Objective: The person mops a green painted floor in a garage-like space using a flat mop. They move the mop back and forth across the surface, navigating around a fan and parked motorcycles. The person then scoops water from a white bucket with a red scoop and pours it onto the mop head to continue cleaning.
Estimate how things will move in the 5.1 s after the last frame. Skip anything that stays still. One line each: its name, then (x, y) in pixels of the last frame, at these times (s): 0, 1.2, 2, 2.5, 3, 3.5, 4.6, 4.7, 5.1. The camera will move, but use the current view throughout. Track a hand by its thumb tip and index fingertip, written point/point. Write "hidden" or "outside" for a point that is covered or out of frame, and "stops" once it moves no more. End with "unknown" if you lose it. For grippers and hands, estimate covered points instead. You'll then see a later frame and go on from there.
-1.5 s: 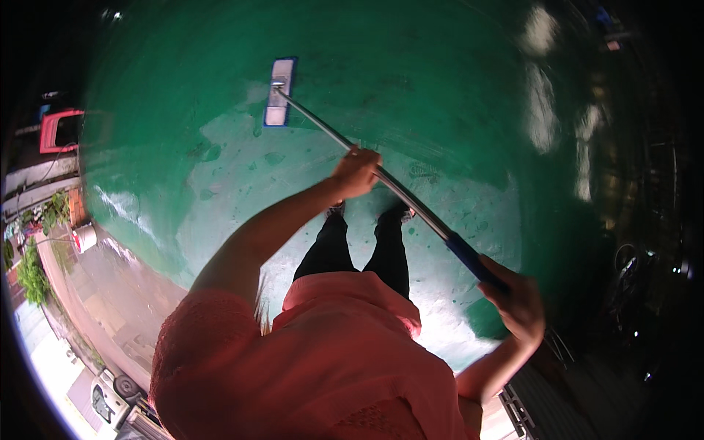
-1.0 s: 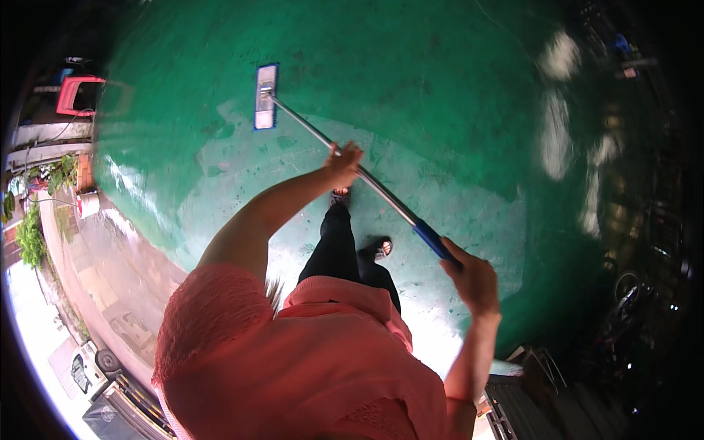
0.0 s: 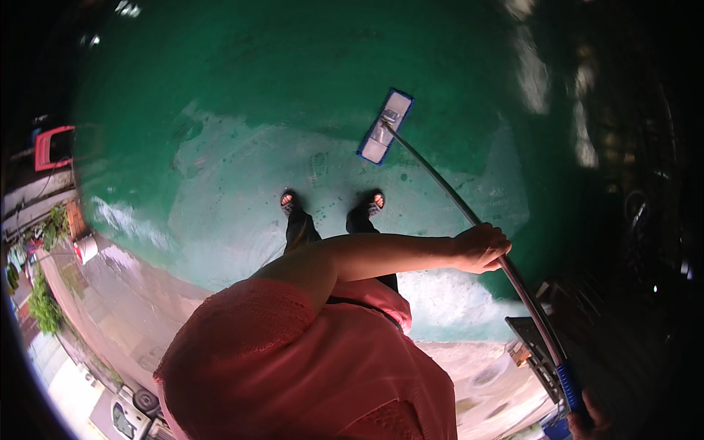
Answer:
flat mop with metal pole and blue grip: (453, 196) (280, 228) (177, 270) (226, 268) (236, 240) (235, 237) (141, 276) (139, 283) (152, 321)
left hand: (497, 262)/(496, 253) (371, 269)/(374, 245) (212, 256)/(209, 252) (283, 284)/(283, 274) (286, 273)/(288, 269) (281, 258)/(282, 247) (157, 247)/(155, 247) (152, 251)/(150, 251) (154, 285)/(152, 289)
right hand: (579, 412)/(594, 382) (458, 338)/(463, 313) (224, 302)/(222, 284) (322, 343)/(325, 330) (329, 347)/(338, 340) (324, 338)/(329, 324) (138, 273)/(127, 271) (130, 272)/(123, 275) (93, 310)/(101, 320)

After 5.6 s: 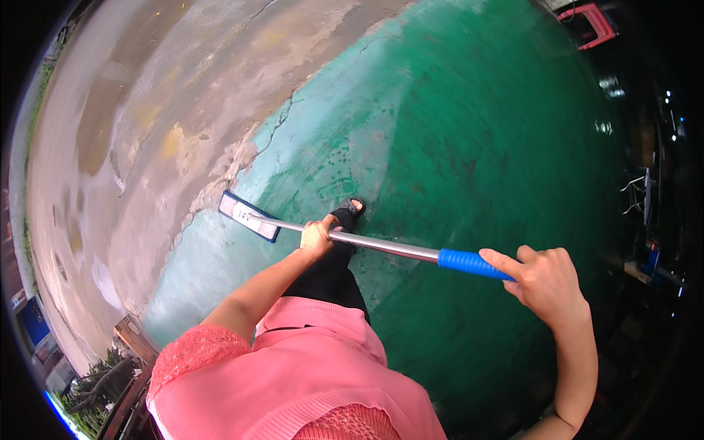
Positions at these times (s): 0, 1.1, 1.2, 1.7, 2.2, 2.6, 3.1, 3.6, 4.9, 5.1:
flat mop with metal pole and blue grip: (341, 236) (476, 192) (470, 244) (396, 362) (413, 399) (328, 384) (274, 358) (295, 417) (259, 405) (250, 401)
left hand: (343, 229)/(341, 221) (465, 178)/(455, 172) (463, 215)/(449, 210) (389, 363)/(394, 359) (413, 372)/(422, 370) (333, 385)/(337, 380) (300, 308)/(295, 304) (293, 398)/(294, 398) (283, 365)/(282, 362) (272, 355)/(270, 352)
right hand: (520, 283)/(498, 254) (528, 358)/(549, 335) (521, 409)/(549, 396) outside outside outside outside outside outside outside

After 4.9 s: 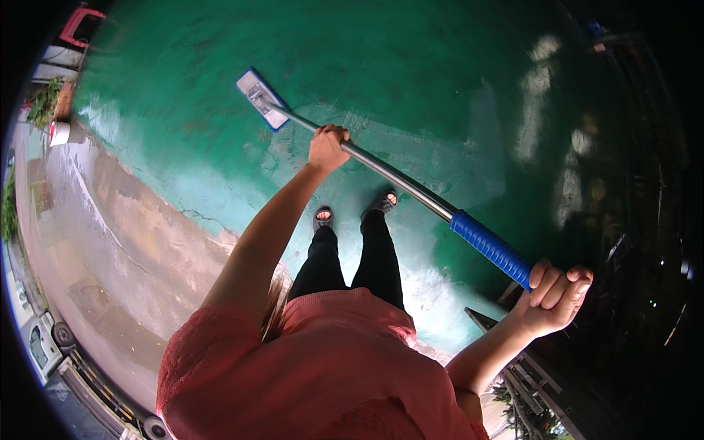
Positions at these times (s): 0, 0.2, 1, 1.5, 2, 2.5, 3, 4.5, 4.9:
flat mop with metal pole and blue grip: (354, 151) (343, 169) (568, 175) (512, 184) (454, 265) (533, 192) (444, 266) (463, 327) (480, 255)
left hand: (346, 141)/(343, 142) (332, 158)/(328, 161) (540, 166)/(538, 160) (480, 210)/(491, 203) (392, 342)/(401, 341) (505, 198)/(509, 196) (378, 330)/(383, 340) (437, 358)/(439, 350) (456, 229)/(457, 225)
right hand: (586, 284)/(571, 273) (575, 276)/(558, 269) (600, 269)/(593, 267) (483, 293)/(484, 281) (380, 413)/(385, 405) (499, 258)/(496, 257) (360, 398)/(353, 394) outside (493, 369)/(504, 359)

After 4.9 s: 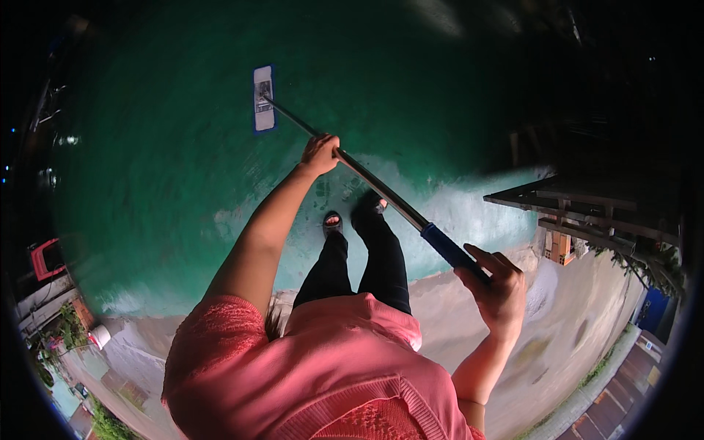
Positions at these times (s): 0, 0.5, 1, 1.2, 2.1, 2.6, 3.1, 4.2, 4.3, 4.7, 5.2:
flat mop with metal pole and blue grip: (343, 156) (407, 194) (520, 232) (512, 236) (329, 278) (437, 314) (491, 328) (315, 355) (347, 359) (474, 377) (486, 374)
left hand: (341, 151)/(334, 148) (385, 182)/(374, 184) (530, 256)/(524, 253) (522, 258)/(514, 256) (316, 248)/(310, 253) (447, 306)/(445, 305) (498, 339)/(497, 340) (322, 326)/(322, 316) (362, 337)/(371, 331) (477, 384)/(490, 387) (489, 387)/(490, 381)
right hand: (465, 271)/(475, 247) (573, 279)/(561, 272) (614, 397)/(621, 388) (615, 401)/(622, 393) (491, 326)/(489, 318) (534, 405)/(534, 402) outside (423, 390)/(419, 387) (467, 398)/(465, 396) outside outside

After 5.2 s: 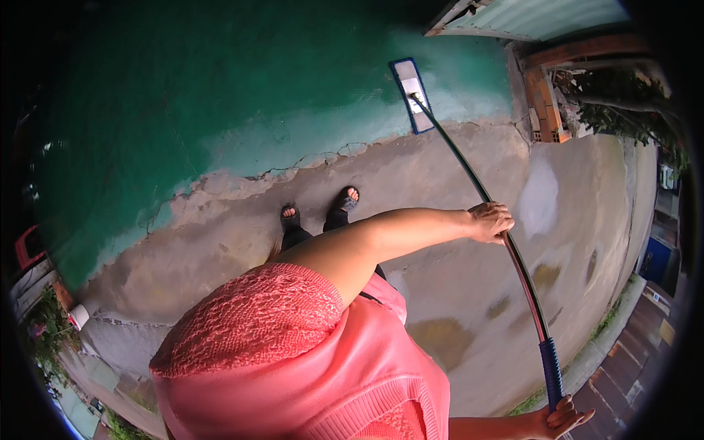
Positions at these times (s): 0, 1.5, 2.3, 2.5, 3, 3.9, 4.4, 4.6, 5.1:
flat mop with metal pole and blue grip: (484, 196) (528, 137) (593, 161) (593, 159) (574, 162) (598, 178) (592, 197) (589, 206) (500, 199)
left hand: (502, 244)/(499, 229) (501, 121)/(504, 119) (574, 159)/(576, 160) (574, 159)/(574, 158) (570, 187)/(564, 187) (559, 154)/(554, 154) (560, 182)/(563, 180) (565, 202)/(567, 200) (513, 222)/(514, 219)
right hand: (579, 418)/(592, 404) (606, 300)/(608, 296) (630, 264)/(633, 256) (629, 248)/(631, 242) (645, 288)/(649, 281) (632, 259)/(633, 258) (619, 276)/(621, 274) (625, 306)/(629, 300) (624, 317)/(630, 303)

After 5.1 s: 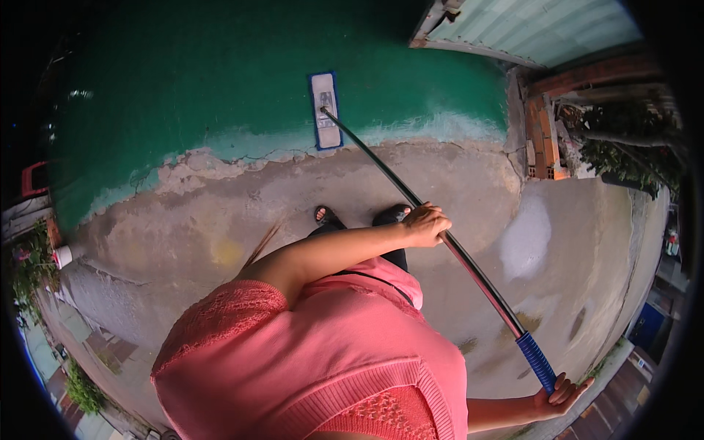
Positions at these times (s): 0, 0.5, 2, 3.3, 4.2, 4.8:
flat mop with metal pole and blue grip: (414, 200) (221, 166) (44, 238) (47, 211) (35, 268) (52, 295)
left hand: (439, 236)/(439, 231) (247, 167)/(242, 152) (74, 269)/(74, 268) (33, 287)/(31, 285) (42, 259)/(41, 257) (55, 297)/(56, 298)
right hand: (580, 389)/(593, 372) (380, 165)/(376, 151) (32, 207)/(32, 203) (49, 216)/(49, 214) (31, 279)/(31, 280) (43, 278)/(44, 278)

